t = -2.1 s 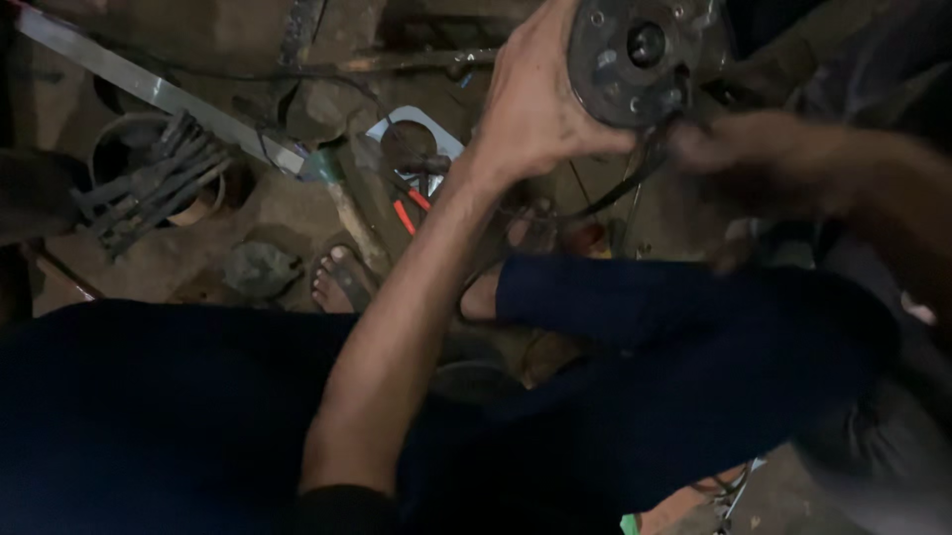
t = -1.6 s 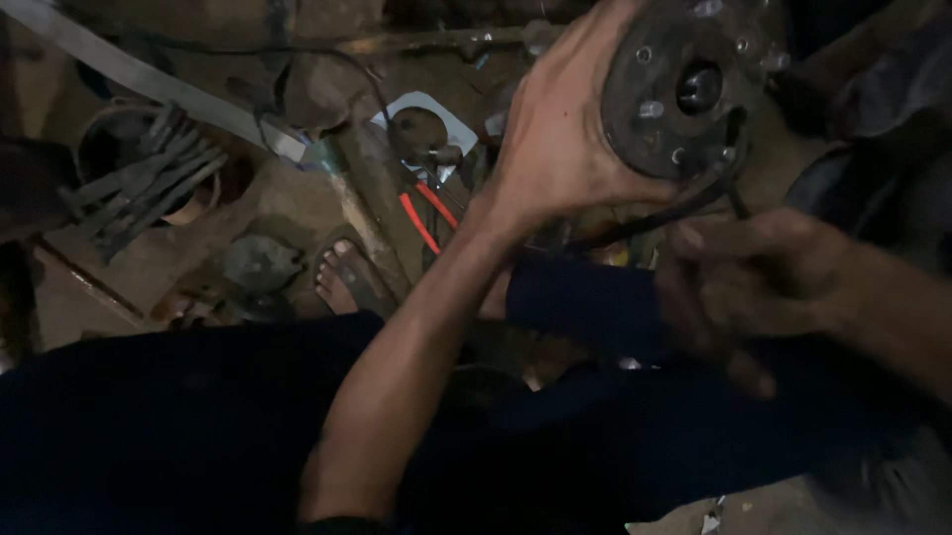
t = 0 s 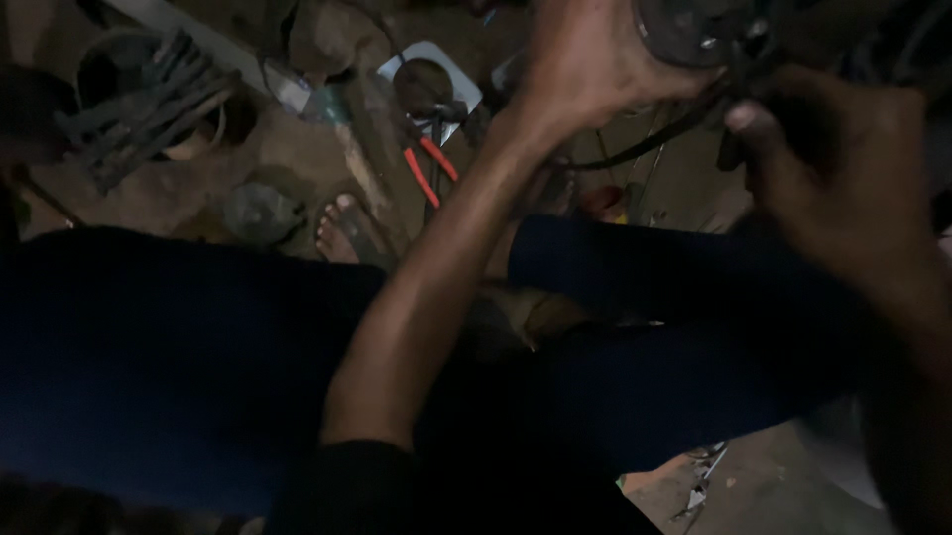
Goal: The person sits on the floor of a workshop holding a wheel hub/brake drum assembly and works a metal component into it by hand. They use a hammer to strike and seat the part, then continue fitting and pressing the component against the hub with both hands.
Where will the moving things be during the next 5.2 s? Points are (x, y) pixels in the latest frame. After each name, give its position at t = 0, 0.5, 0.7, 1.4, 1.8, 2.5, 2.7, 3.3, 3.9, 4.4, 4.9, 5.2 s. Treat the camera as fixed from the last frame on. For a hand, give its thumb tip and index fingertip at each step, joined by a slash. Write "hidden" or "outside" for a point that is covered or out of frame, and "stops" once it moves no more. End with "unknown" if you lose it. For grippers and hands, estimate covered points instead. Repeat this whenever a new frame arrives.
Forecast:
cylindrical metal hub assembly with studs and cable: hidden outside outside outside (695, 5) (712, 17) (711, 11) outside outside outside outside outside
dark metal spanner: (753, 92) (777, 53) (774, 47) (771, 40) (736, 97) (734, 104) (734, 107) (732, 117) (808, 13) (806, 11) (804, 9) (795, 23)
right hand: (734, 115)/(731, 120) (777, 98)/(779, 94) (774, 81)/(781, 82) (790, 88)/(793, 62) (732, 142)/(720, 154) (668, 74)/(623, 160) (656, 36)/(601, 120) (764, 85)/(695, 121) (800, 28)/outside outside (805, 16)/outside (780, 35)/(804, 30)

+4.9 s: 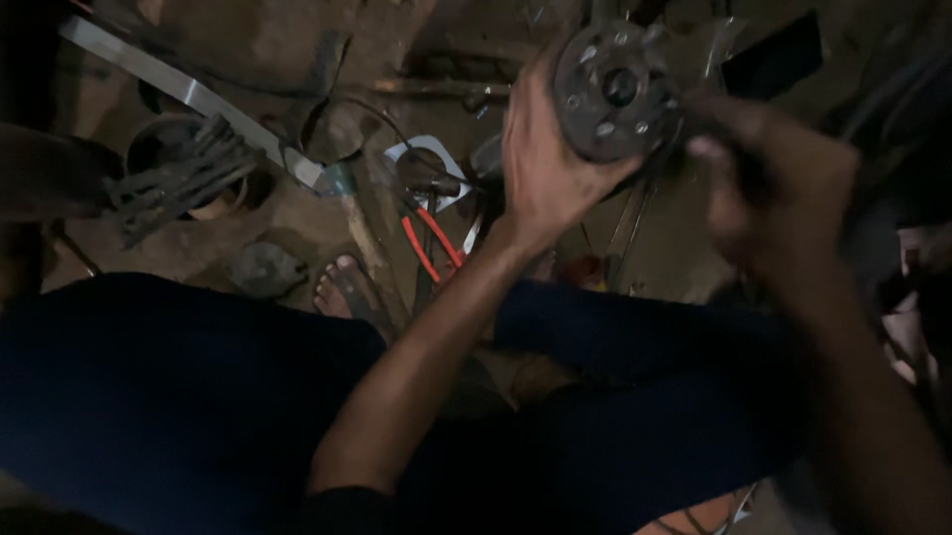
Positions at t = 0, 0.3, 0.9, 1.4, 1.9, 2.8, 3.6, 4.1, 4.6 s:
cylindrical metal hub assembly with studs and cable: (616, 91) (621, 92) (618, 90) (613, 101) (625, 111) (621, 92) stops
dark metal spanner: (699, 125) (700, 133) (701, 136) (701, 174) (701, 161) (700, 136) (666, 165) (724, 122) (709, 110)
left hand: (650, 151)/(560, 39) (653, 157)/(562, 44) (627, 187)/(589, 27) (625, 184)/(585, 44) (605, 134)/(579, 52) (628, 170)/(570, 25) (628, 170)/(581, 32) (639, 163)/(592, 26) (636, 161)/(591, 28)
right hand: (702, 129)/(704, 104) (691, 141)/(707, 139) (676, 146)/(693, 151) (671, 216)/(668, 254) (629, 164)/(575, 220) (710, 141)/(710, 131) (674, 204)/(674, 186) (745, 142)/(746, 140) (727, 126)/(741, 97)

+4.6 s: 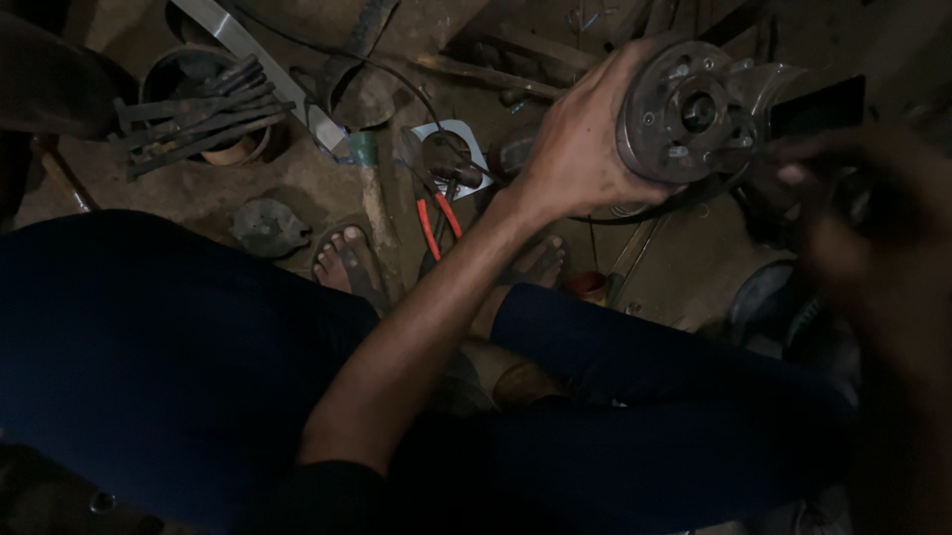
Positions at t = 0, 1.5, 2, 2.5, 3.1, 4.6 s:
cylindrical metal hub assembly with studs and cable: (692, 113) hidden (666, 123) (666, 123) (666, 123) (668, 146)

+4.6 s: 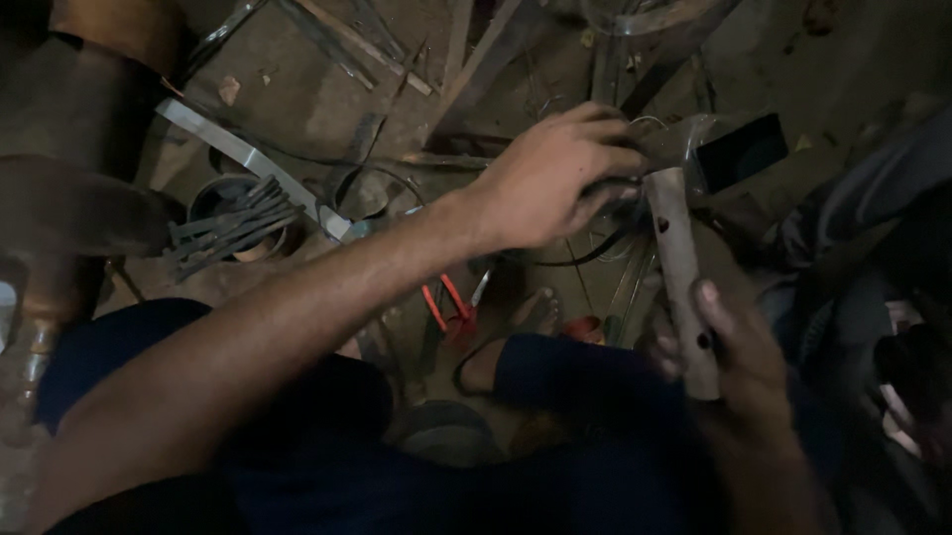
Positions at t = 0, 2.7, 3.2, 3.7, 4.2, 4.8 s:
cylindrical metal hub assembly with studs and cable: (607, 190) (604, 179) (602, 179) (605, 168) (612, 153) (608, 157)
dark metal spanner: hidden hidden (696, 197) (708, 151) (687, 158) (684, 161)
metal tube socket wrench with holes: (683, 282) hidden (692, 111) (768, 149) (750, 241) (730, 223)
left hand: (619, 205)/(636, 167) (602, 247)/(582, 116) (614, 239)/(593, 137) (615, 227)/(591, 128) (621, 213)/(580, 99) (615, 211)/(584, 106)

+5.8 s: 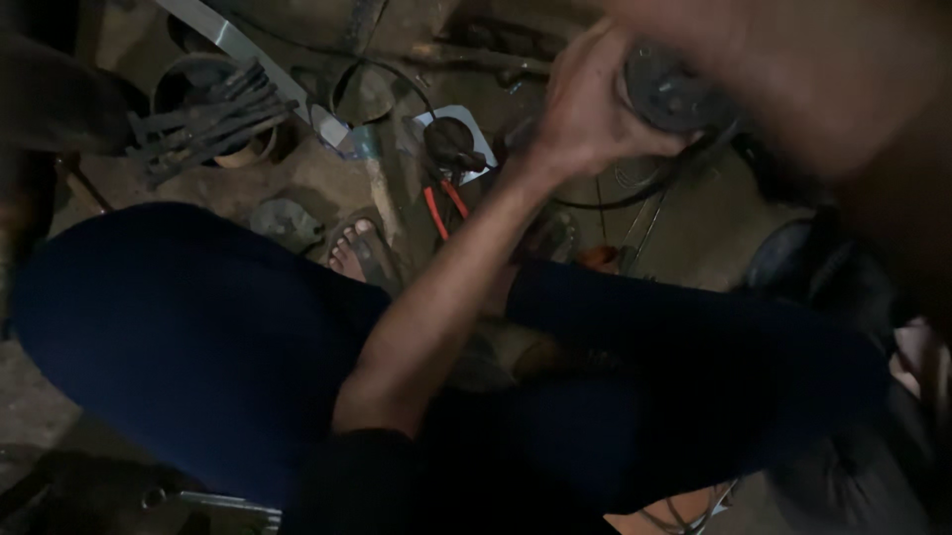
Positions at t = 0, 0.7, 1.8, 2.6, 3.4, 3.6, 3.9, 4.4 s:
cylindrical metal hub assembly with studs and cable: (677, 82) (671, 56) (685, 52) (693, 32) (693, 32) (693, 32) (693, 32) (677, 56)
dark metal spanner: (750, 74) (761, 73) (776, 104) hidden hidden hidden hidden (744, 112)
left hand: (665, 149)/(657, 42) (660, 142)/outside (699, 159)/(682, 3) (398, 70)/(351, 17) outside outside (786, 20)/outside (719, 93)/(723, 75)
right hand: (540, 88)/(563, 43) (709, 67)/(729, 19) (814, 64)/(830, 21) (794, 131)/(801, 108) (878, 109)/(939, 21) (875, 150)/outside outside outside

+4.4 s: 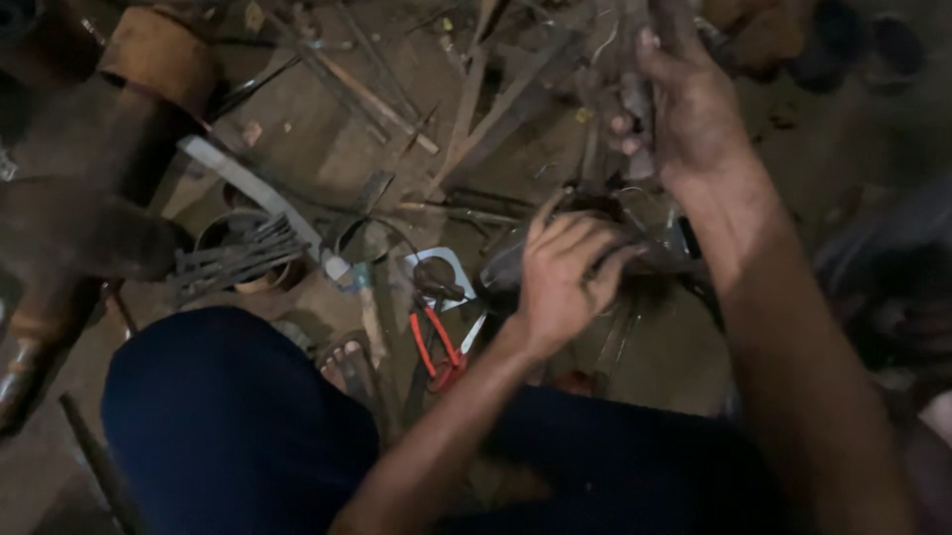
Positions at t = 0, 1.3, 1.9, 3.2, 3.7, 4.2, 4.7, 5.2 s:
cylindrical metal hub assembly with studs and cable: (592, 226) (589, 235) (594, 236) (608, 237) (612, 239) (604, 239) (596, 236) (587, 253)
dark metal spanner: (663, 263) (644, 255) (664, 262) (682, 263) (676, 261) (670, 260) hidden hidden
metal tube socket wrench with holes: (637, 89) (643, 153) (716, 186) (773, 315) (763, 263) (751, 203) (642, 199) (606, 206)
left hand: (626, 251)/(625, 239) (596, 286)/(578, 196) (602, 282)/(578, 193) (618, 286)/(589, 190) (624, 290)/(586, 199) (624, 297)/(583, 192) (599, 304)/(583, 186) (574, 235)/(580, 220)
right hand: (656, 44)/outside (645, 21)/(629, 40) (792, 88)/(784, 84) (689, 363)/(696, 378) (750, 325)/(761, 322) (686, 245)/(711, 222) (620, 230)/(635, 208) (603, 216)/(620, 212)

